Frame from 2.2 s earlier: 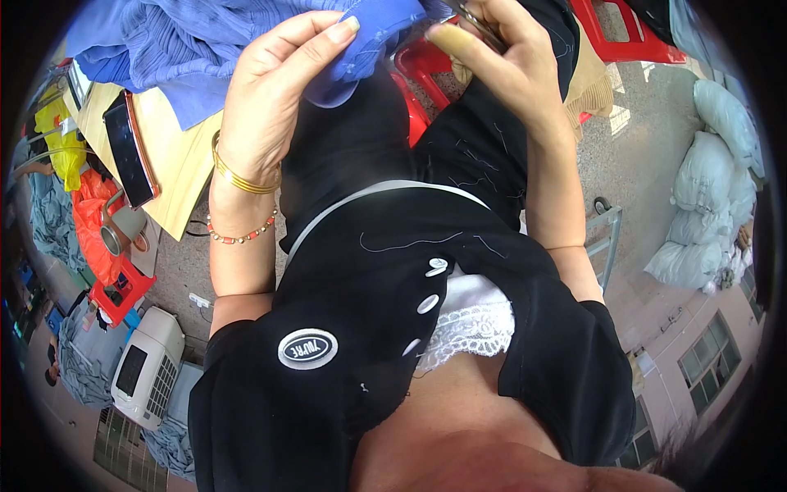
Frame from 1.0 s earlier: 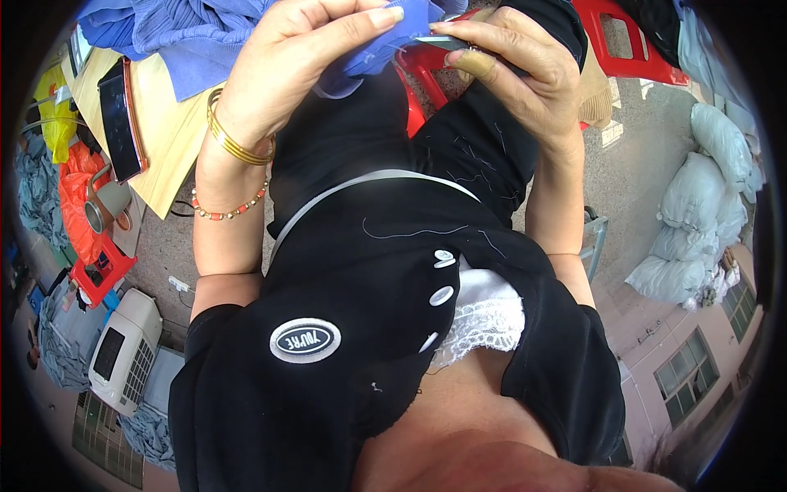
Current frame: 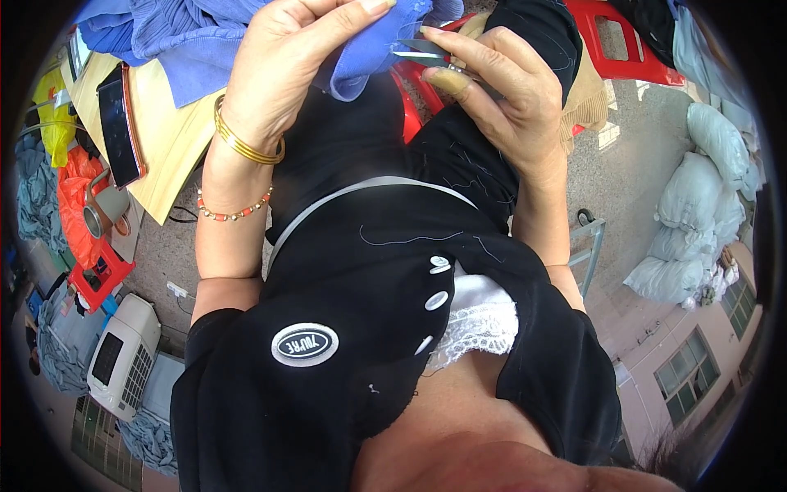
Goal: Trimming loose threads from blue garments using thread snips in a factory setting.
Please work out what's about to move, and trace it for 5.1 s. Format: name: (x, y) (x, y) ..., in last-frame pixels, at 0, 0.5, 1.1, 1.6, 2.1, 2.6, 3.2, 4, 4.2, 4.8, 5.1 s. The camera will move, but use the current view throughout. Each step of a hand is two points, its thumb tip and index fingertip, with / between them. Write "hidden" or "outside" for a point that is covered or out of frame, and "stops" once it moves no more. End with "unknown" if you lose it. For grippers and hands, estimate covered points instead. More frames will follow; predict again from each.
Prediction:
blue garment: (373, 42) (374, 43) (371, 46) (374, 50) (388, 49) (380, 11) (355, 15) (356, 10) (359, 8) (359, 5) (368, 7)
metal thread snips: (437, 55) (438, 57) (434, 57) (434, 60) (466, 25) (510, 2) (460, 15) (425, 45) (430, 29) stops
right hand: (428, 84)/(426, 39) (431, 83)/(426, 41) (429, 83)/(423, 42) (426, 86)/(421, 47) (433, 38)/(428, 1) outside (425, 28)/outside (403, 62)/(417, 15) (406, 55)/(421, 9) (402, 56)/(420, 8) (401, 52)/(420, 3)

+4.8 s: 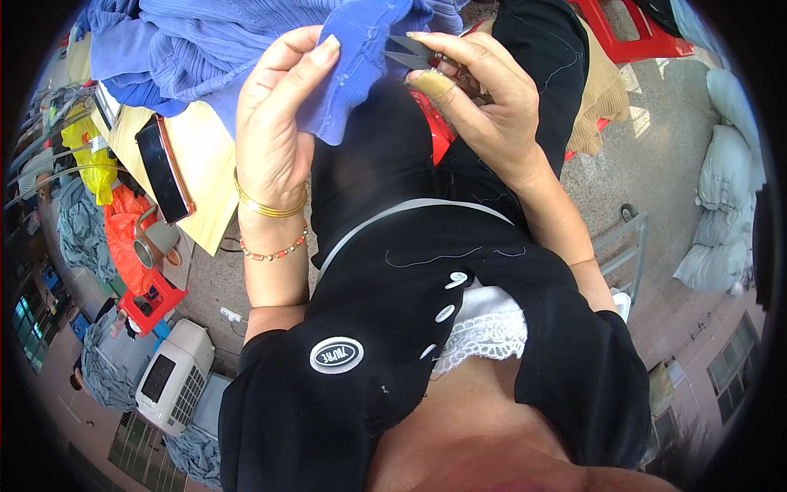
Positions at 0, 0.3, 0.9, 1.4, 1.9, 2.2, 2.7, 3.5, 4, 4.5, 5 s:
blue garment: (358, 47) (366, 47) (366, 47) (367, 47) (372, 46) (368, 51) (364, 67) (356, 81) (356, 85) (359, 88) (361, 89)
metal thread snips: (427, 58) (429, 54) (425, 55) (420, 53) (441, 46) (427, 44) (426, 51) (417, 77) stops
left hand: (318, 49)/(330, 28) (329, 50)/(342, 28) (331, 49)/(343, 27) (334, 52)/(346, 30) (336, 52)/(348, 32) (336, 52)/(350, 32) (323, 54)/(344, 37) (322, 42)/(335, 23) (353, 34)/(358, 26) stops
right hand: (410, 86)/(414, 39) (408, 83)/(412, 34) (406, 86)/(409, 36) (404, 82)/(406, 39) (419, 69)/(422, 28) (423, 71)/(412, 29) (424, 70)/(407, 31) (411, 105)/(401, 64) (409, 100)/(399, 62) (418, 105)/(408, 62) (413, 106)/(401, 60)

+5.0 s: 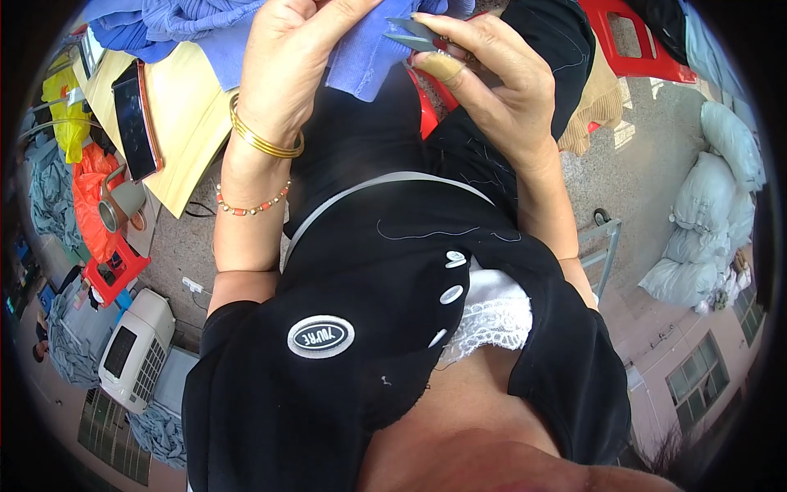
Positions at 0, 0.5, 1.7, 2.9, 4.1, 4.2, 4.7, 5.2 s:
blue garment: (366, 46) (381, 29) (384, 30) (387, 16) stops
metal thread snips: (428, 39) (440, 26) (438, 33) (428, 46) (428, 43) (423, 43) (427, 44) (421, 43)
left hand: outside (351, 2)/outside (355, 12)/outside outside outside outside outside outside
right hand: (418, 72)/(415, 22) (421, 54)/(427, 10) (424, 56)/(424, 19) (413, 77)/(426, 25) (417, 73)/(429, 25) (414, 74)/(425, 25) (414, 73)/(424, 28) (412, 69)/(425, 32)

